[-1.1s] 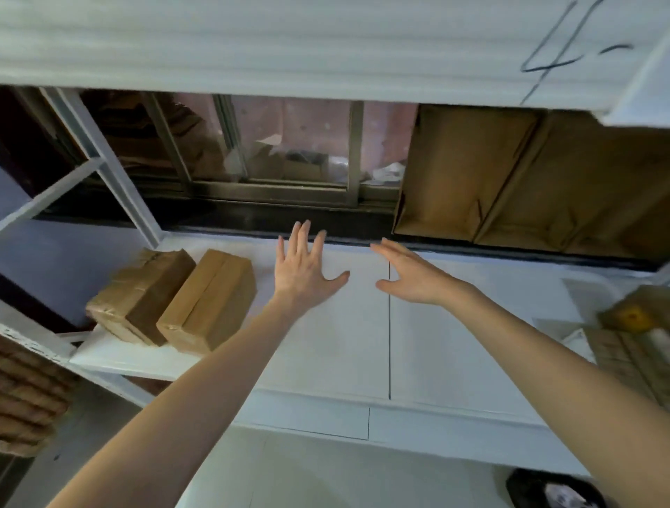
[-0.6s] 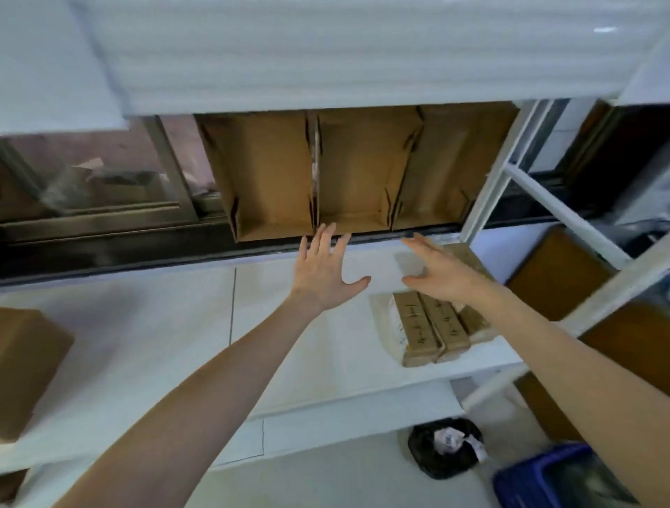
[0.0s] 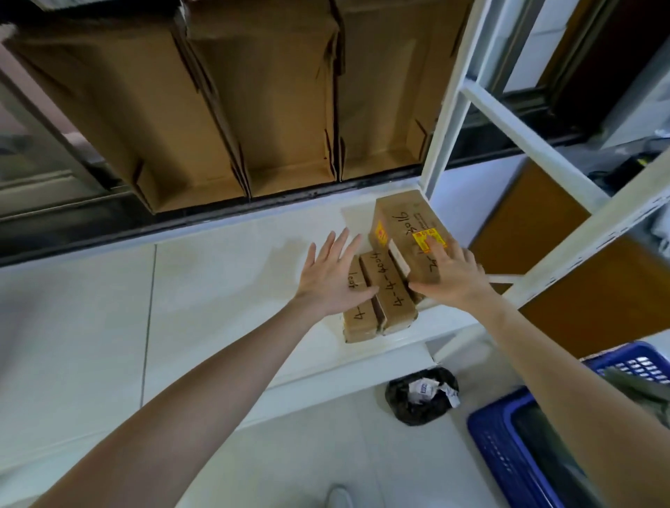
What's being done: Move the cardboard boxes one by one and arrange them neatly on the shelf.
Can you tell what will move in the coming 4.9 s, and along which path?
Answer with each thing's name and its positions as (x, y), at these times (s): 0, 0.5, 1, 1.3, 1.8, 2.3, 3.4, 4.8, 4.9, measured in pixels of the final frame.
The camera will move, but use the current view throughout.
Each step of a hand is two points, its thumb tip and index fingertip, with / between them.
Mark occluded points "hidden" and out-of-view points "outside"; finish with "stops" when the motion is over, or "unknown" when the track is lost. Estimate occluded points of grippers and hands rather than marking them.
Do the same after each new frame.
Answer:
cardboard box with yellow stickers: (412, 239) (411, 236) (295, 171) (105, 214) outside outside outside stops
pair of small narrow cardboard boxes with handwritten numbers: (375, 295) (375, 295) (375, 295) (375, 295) (375, 295) (375, 295) (375, 295) (170, 293) (114, 307)
left hand: (378, 285)/(360, 231) (366, 284)/(345, 233) (260, 250)/(224, 187) (72, 289)/(24, 233) outside outside (266, 312)/(242, 257) (156, 351)/(129, 287) (95, 368)/(65, 303)
right hand: (408, 282)/(428, 231) (416, 269)/(439, 227) (291, 213)/(310, 143) (71, 269)/(93, 188) outside outside (306, 295)/(330, 237) (171, 347)/(179, 275) (105, 369)/(120, 290)

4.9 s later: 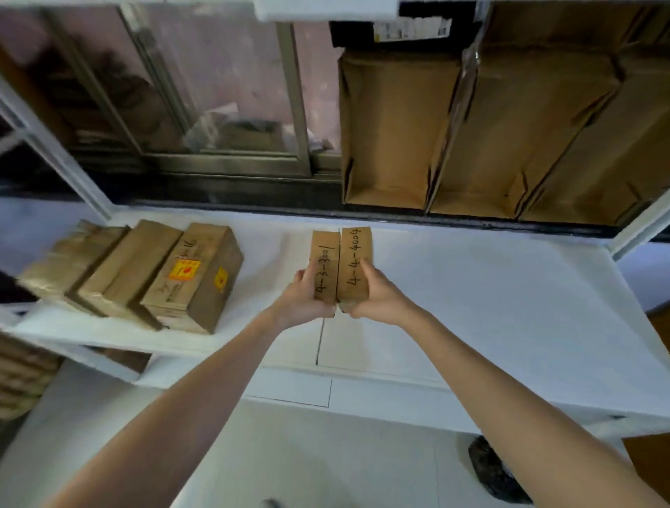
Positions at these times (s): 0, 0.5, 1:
pair of small narrow cardboard boxes with handwritten numbers: (340, 268) (265, 300) (261, 293)
left hand: (337, 310)/(321, 253) (241, 334)/(230, 287) (245, 325)/(247, 284)
right hand: (347, 314)/(359, 257) (253, 340)/(272, 289) (238, 330)/(256, 286)

